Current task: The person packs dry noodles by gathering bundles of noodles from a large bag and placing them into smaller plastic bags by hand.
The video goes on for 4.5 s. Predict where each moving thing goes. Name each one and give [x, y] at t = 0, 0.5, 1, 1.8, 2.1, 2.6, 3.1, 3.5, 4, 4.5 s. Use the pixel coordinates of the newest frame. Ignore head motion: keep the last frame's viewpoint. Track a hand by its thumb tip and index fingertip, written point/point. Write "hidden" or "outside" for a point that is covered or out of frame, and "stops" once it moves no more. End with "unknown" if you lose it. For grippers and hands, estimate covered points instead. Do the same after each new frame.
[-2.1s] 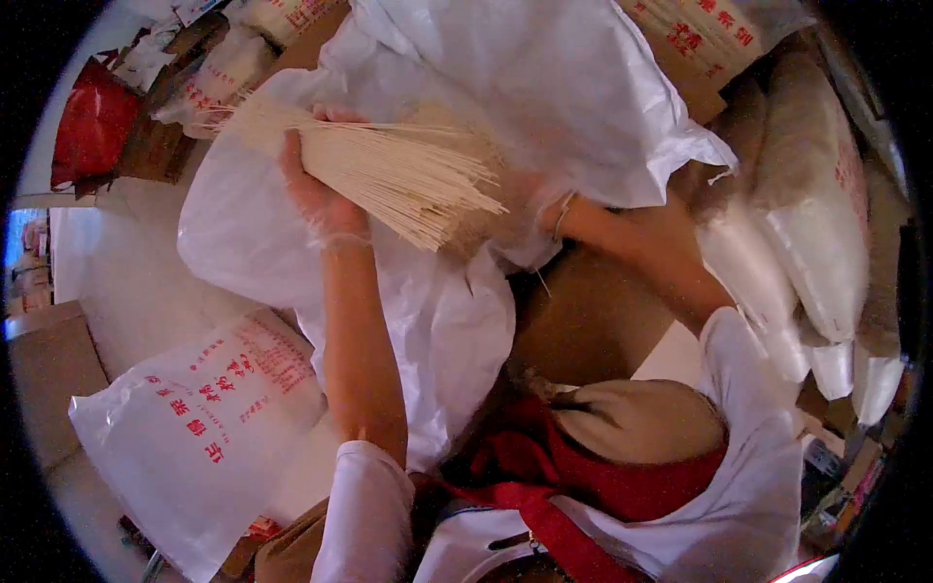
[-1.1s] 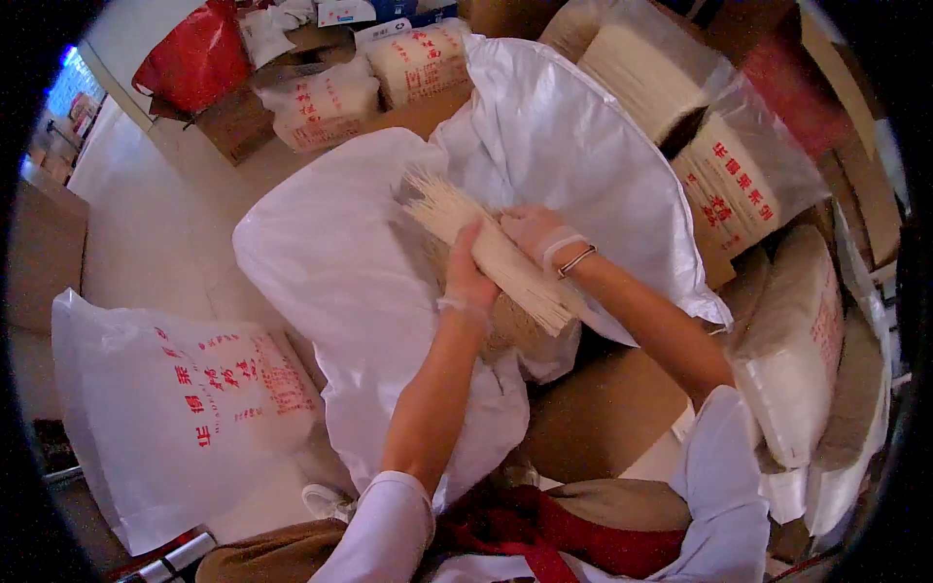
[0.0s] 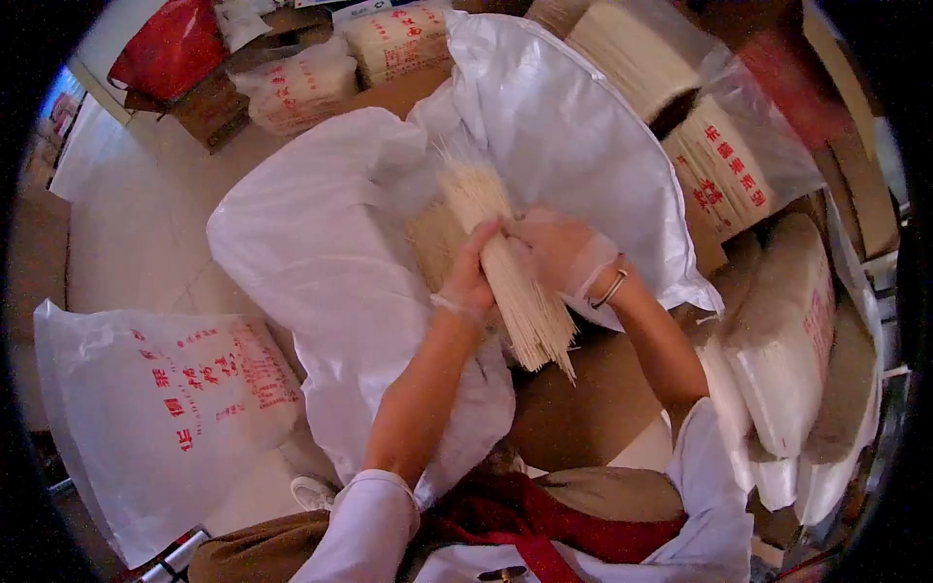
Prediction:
bundle of dry noodles: [504, 265] [502, 256] [493, 240] [484, 223] [468, 213] [518, 290] [497, 314] [484, 324] [475, 316] [485, 312]
left hand: [494, 218]/[512, 216] [484, 212]/[505, 203] [473, 206]/[487, 193] [459, 200]/[484, 184] [465, 195]/[490, 187] [509, 239]/[540, 242] [495, 274]/[534, 286] [476, 277]/[523, 290] [452, 259]/[514, 263] [466, 254]/[517, 261]
right hand: [516, 242]/[514, 231] [527, 237]/[512, 221] [548, 234]/[536, 229] [596, 267]/[578, 253] [568, 267]/[552, 252] [522, 167]/[488, 197] [488, 126]/[453, 135] [454, 134]/[430, 160] [462, 127]/[436, 140] [468, 171]/[439, 197]

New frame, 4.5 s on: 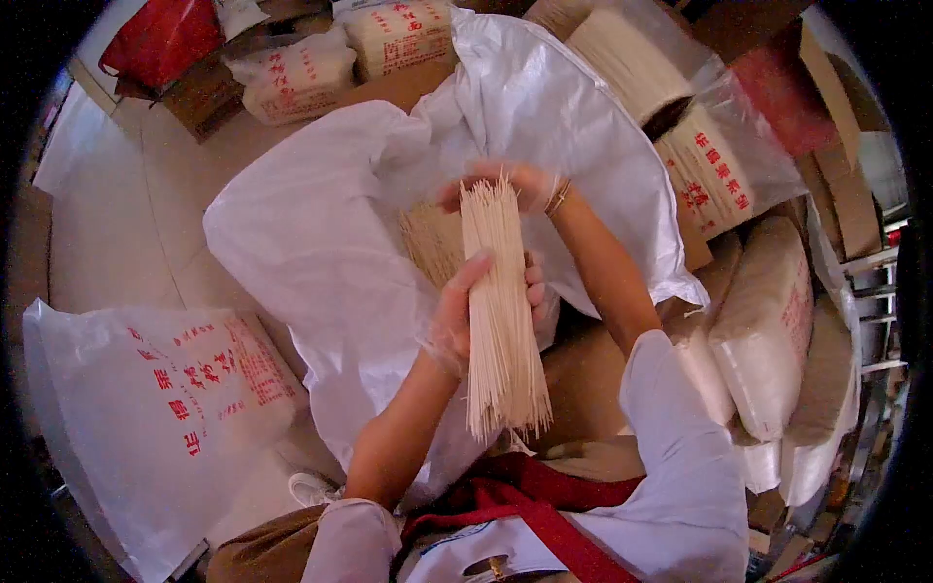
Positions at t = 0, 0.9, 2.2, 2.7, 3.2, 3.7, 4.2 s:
bundle of dry noodles: [500, 303] [495, 301] [43, 404] [94, 426] [108, 421] [130, 413] [152, 391]
translucent plastic bag with red print: [160, 415] [160, 415] [160, 415] [160, 415] [160, 415] [189, 369] [201, 352]
left hand: [484, 249]/[528, 256] [485, 242]/[511, 245] unknown
right hand: [478, 169]/[446, 192] [513, 127]/[479, 136] unknown

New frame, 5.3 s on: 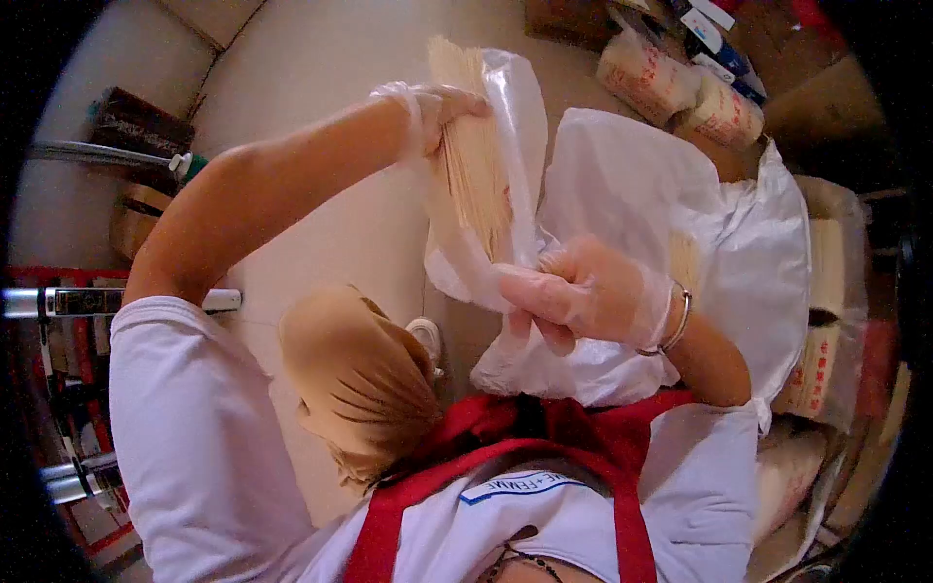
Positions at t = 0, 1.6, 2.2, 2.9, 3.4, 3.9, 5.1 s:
bundle of dry noodles: [471, 163] hidden [491, 236] [491, 236] [491, 236] [474, 207] hidden
translucent plastic bag with red print: [499, 204] [514, 248] [512, 264] [509, 266] [501, 237] [496, 176] [476, 142]
left hand: [492, 105]/[482, 119] [688, 144]/[694, 142] [558, 114]/[550, 116] [493, 221]/[496, 214] [448, 177]/[448, 182] [412, 48]/[425, 52] [314, 127]/[340, 75]
right hand: [507, 279]/[525, 336] [535, 338]/[537, 333] [549, 370]/[549, 365] [497, 229]/[504, 215] [552, 161]/[562, 163] [557, 99]/[594, 96] [561, 105]/[569, 105]

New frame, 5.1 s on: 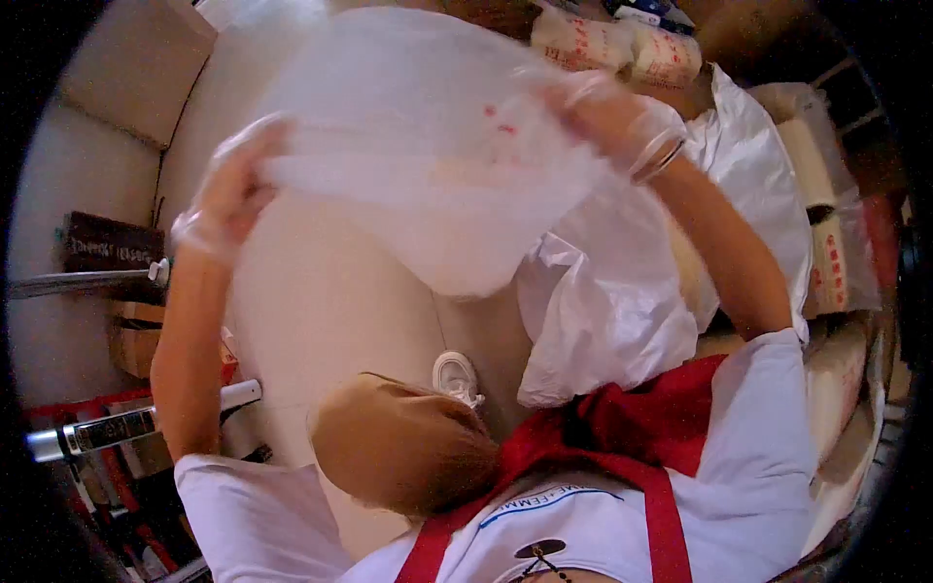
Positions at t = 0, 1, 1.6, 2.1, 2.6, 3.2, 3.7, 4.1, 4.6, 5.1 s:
bundle of dry noodles: hidden [472, 201] [462, 187] [514, 190] hidden hidden hidden hidden hidden hidden
translucent plastic bag with red print: [434, 157] [425, 196] [445, 177] [386, 183] [383, 208] stops
left hand: [272, 187]/[282, 128] [305, 153]/[317, 146] [315, 107]/[320, 117] [227, 98]/[237, 95] [748, 269]/[720, 270] [638, 222]/[640, 224] [647, 225]/[646, 230] [642, 232]/[636, 237] [649, 226]/[647, 234] [668, 226]/[667, 234]
right hand: [509, 89]/[516, 87] [554, 134]/[528, 118] [554, 81]/[548, 87] [642, 96]/[643, 133] [718, 230]/[715, 240] [684, 235]/[687, 238] [679, 239]/[683, 239] [673, 241]/[679, 237] [667, 239]/[675, 232] [663, 238]/[684, 227]

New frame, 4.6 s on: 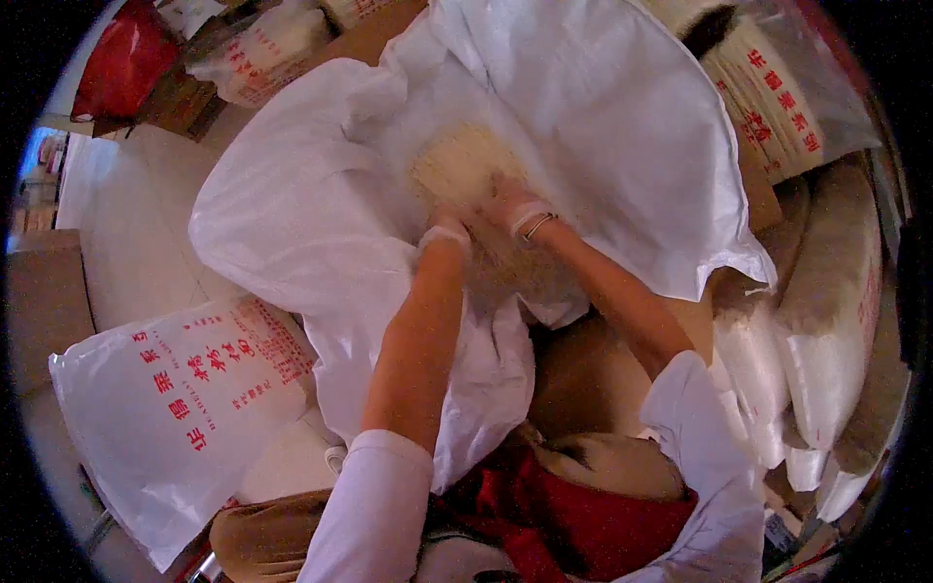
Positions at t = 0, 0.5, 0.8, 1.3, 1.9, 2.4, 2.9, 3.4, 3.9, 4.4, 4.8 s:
bundle of dry noodles: [485, 197] [491, 185] [492, 191] [501, 190] [486, 201] [489, 199] [472, 192] [469, 181] [475, 166] [502, 178] [491, 171]
left hand: [449, 199]/[460, 205] [467, 187]/[478, 193] [442, 191]/[453, 194] [496, 168]/[506, 178] [484, 175]/[502, 171] [465, 162]/[484, 163] [463, 154]/[476, 153] [468, 139]/[490, 139] [473, 135]/[475, 139] [475, 130]/[487, 142] [472, 128]/[499, 143]
right hand: [477, 203]/[493, 179] [476, 201]/[497, 168] [479, 193]/[494, 164] [490, 198]/[499, 180] [506, 189]/[486, 188] [479, 170]/[488, 153] [465, 179]/[467, 151] [457, 197]/[477, 129] [520, 276]/[542, 258] [680, 263]/[680, 264] [503, 194]/[519, 183]

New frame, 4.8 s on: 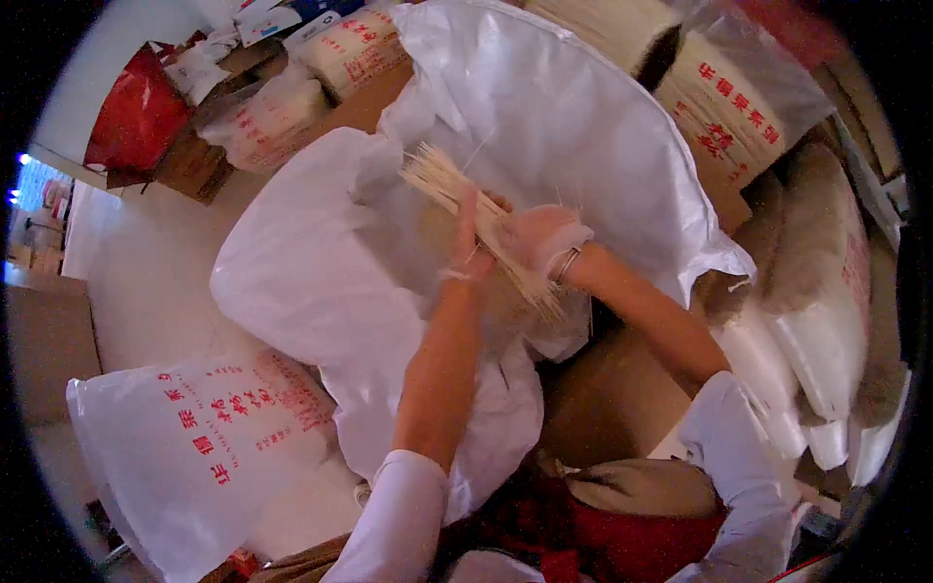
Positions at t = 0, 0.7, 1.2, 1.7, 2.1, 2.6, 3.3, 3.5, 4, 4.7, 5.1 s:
bundle of dry noodles: [484, 222] [483, 191] [424, 161] [428, 168] [500, 200] [500, 203] [494, 200] [487, 205] [489, 203] [470, 184] [452, 194]
left hand: [464, 185]/[488, 196] [493, 160]/[492, 164] [443, 136]/[428, 127] [459, 165]/[442, 148] [521, 194]/[494, 180] [519, 208]/[495, 190] [511, 212]/[492, 199] [514, 214]/[496, 199] [510, 209]/[492, 199] [504, 202]/[491, 194] [469, 182]/[473, 176]
right hand: [496, 241]/[510, 230] [549, 239]/[533, 248] [513, 211]/[521, 187] [496, 210]/[486, 180] [502, 191]/[508, 179] [508, 203]/[503, 178] [530, 136]/[508, 117] [471, 174]/[466, 162] [499, 148]/[492, 116] [462, 140]/[465, 129] [507, 156]/[501, 137]

